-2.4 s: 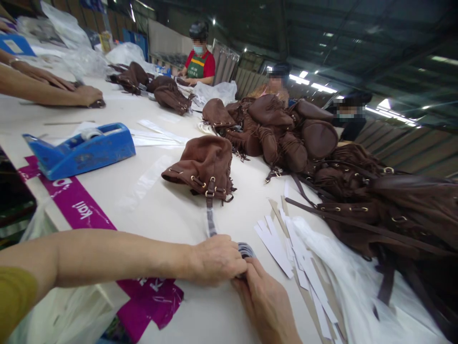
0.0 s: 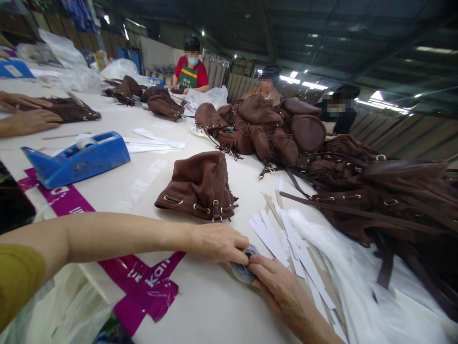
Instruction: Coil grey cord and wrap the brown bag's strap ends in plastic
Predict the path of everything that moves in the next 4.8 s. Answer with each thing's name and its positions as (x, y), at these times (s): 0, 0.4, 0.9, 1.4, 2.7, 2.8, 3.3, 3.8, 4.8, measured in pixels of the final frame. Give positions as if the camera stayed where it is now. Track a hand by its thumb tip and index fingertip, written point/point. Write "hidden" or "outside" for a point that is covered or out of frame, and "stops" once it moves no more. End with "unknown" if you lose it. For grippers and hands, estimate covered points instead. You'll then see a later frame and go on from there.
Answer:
coiled grey cord: (245, 263) (241, 261) (242, 264) (243, 259) (240, 189) (241, 192) (238, 192) (217, 191) (212, 187)
left hand: (236, 266)/(241, 265) (231, 260)/(232, 264) (236, 266)/(236, 263) (237, 264)/(230, 267) (238, 203)/(247, 192) (239, 205)/(251, 192) (233, 200)/(241, 196) (220, 189)/(224, 188) (211, 186)/(218, 187)
right hand: (254, 277)/(247, 279) (249, 275)/(242, 277) (250, 277)/(243, 281) (255, 271)/(246, 256) (242, 198)/(242, 191) (243, 199)/(243, 191) (234, 200)/(234, 189) (257, 208)/(253, 206) (265, 245)/(259, 242)

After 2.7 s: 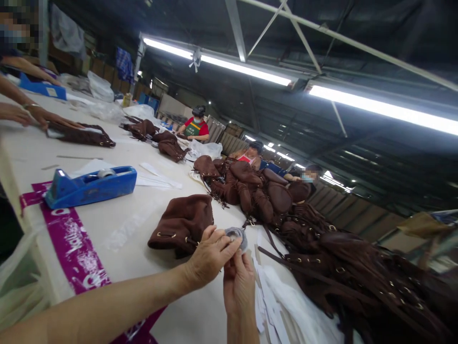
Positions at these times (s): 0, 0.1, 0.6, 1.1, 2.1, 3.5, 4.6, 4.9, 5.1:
coiled grey cord: (235, 240) (236, 242) (233, 242) (217, 238) (215, 235) (225, 250) (223, 252) (227, 260) (227, 258)
white and tan paper strip: hidden hidden hidden hidden (239, 284) (244, 297) (233, 281) (233, 288) (226, 278)
left hand: (233, 252)/(240, 243) (233, 254)/(244, 244) (229, 249)/(234, 246) (220, 237)/(222, 236) (217, 234)/(219, 235) (224, 254)/(226, 252) (221, 250)/(224, 251) (223, 264)/(224, 262) (221, 266)/(222, 265)
right hand: (237, 248)/(236, 242) (237, 249)/(236, 242) (231, 248)/(230, 239) (246, 260)/(241, 257) (247, 303)/(242, 300) (246, 295)/(243, 313) (231, 269)/(234, 283) (227, 263)/(227, 274) (221, 267)/(220, 266)

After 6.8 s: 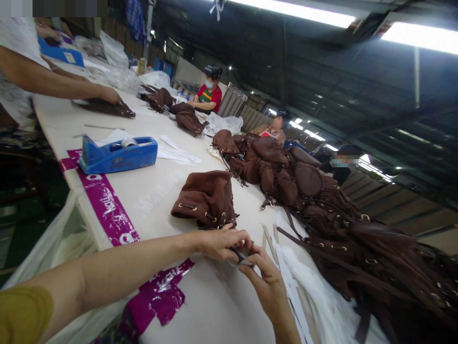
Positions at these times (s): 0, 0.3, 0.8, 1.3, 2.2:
right hand: (242, 266)/(241, 269) (245, 259)/(244, 262) (247, 259)/(247, 263) stops

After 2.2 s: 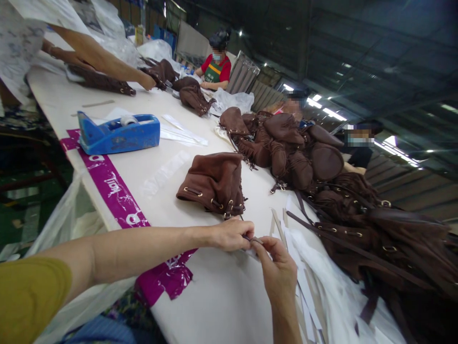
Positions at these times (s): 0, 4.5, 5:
coiled grey cord: (250, 245) (253, 239) (273, 231)
white and tan paper strip: (252, 240) (246, 239) (264, 230)
left hand: (251, 249)/(250, 242) (248, 241)/(249, 239) (272, 244)/(264, 238)

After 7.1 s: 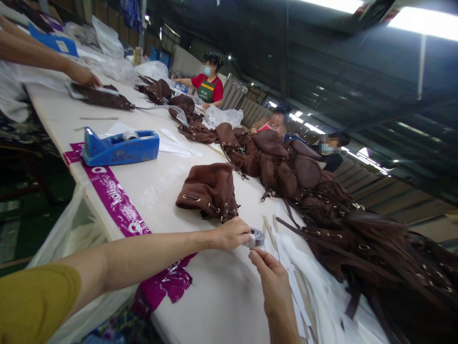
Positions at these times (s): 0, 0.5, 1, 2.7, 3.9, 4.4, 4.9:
brown drawstring bag: (209, 191) (209, 191) (209, 191) (209, 191) (215, 197) (229, 183) (237, 207)
coiled grey cord: (255, 238) (256, 245) (256, 246) (254, 252) (234, 274) (217, 211) (211, 213)
white and tan paper strip: (250, 240) (251, 245) (251, 246) (252, 256) (229, 274) (215, 204) (207, 205)
left hand: (252, 239)/(248, 244) (251, 240)/(245, 246) (251, 243)/(244, 248) (250, 269)/(250, 244) (190, 217)/(211, 194) (226, 156)/(228, 165) (210, 202)/(208, 201)
right hand: (252, 250)/(250, 249) (250, 250)/(253, 252) (251, 250)/(257, 251) (256, 267)/(251, 276) unknown

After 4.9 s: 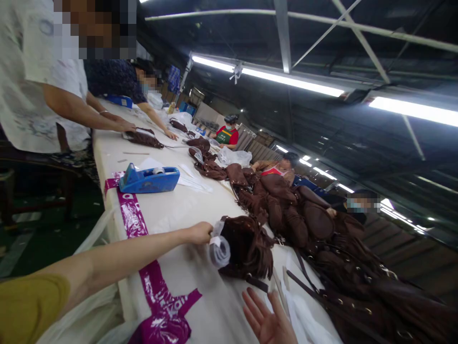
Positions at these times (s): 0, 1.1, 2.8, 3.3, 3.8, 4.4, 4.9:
brown drawstring bag: (245, 248) (250, 239) (236, 253) stops
coiled grey cord: (219, 251) (208, 232) stops
white and tan paper strip: (215, 242) (206, 227) stops
left hand: (219, 239)/(217, 238) (232, 252)/(232, 257) outside (177, 330)/(171, 336) outside (162, 335)/outside (134, 312)/(134, 323)
right hand: (276, 288)/(264, 282) outside outside outside (202, 316)/(203, 319) (166, 328)/(174, 304) (153, 330)/(164, 307)

